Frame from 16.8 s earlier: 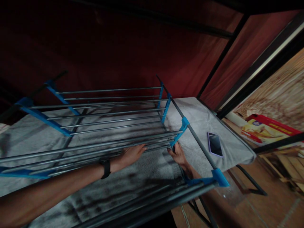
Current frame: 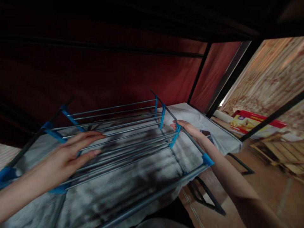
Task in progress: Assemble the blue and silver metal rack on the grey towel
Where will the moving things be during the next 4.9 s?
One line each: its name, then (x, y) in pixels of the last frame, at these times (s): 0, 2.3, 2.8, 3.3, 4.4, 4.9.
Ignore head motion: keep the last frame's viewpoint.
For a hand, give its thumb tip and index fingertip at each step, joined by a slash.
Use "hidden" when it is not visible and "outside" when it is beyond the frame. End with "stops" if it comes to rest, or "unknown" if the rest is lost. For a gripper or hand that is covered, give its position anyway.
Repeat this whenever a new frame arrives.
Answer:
blue and silver metal rack: (119, 139) (121, 142) (120, 142) (121, 142) (124, 148) (126, 151)
left hand: (94, 149)/(101, 137) (173, 131)/(174, 130) unknown

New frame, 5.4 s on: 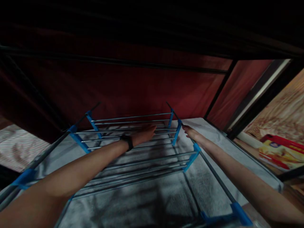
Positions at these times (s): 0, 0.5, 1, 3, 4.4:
blue and silver metal rack: (135, 155) (135, 158) (137, 158) (133, 156) (132, 150)
left hand: (154, 134)/(157, 129) (160, 131)/(159, 132) (160, 127)/(159, 130) (84, 120)/(84, 122) (89, 112)/(92, 119)

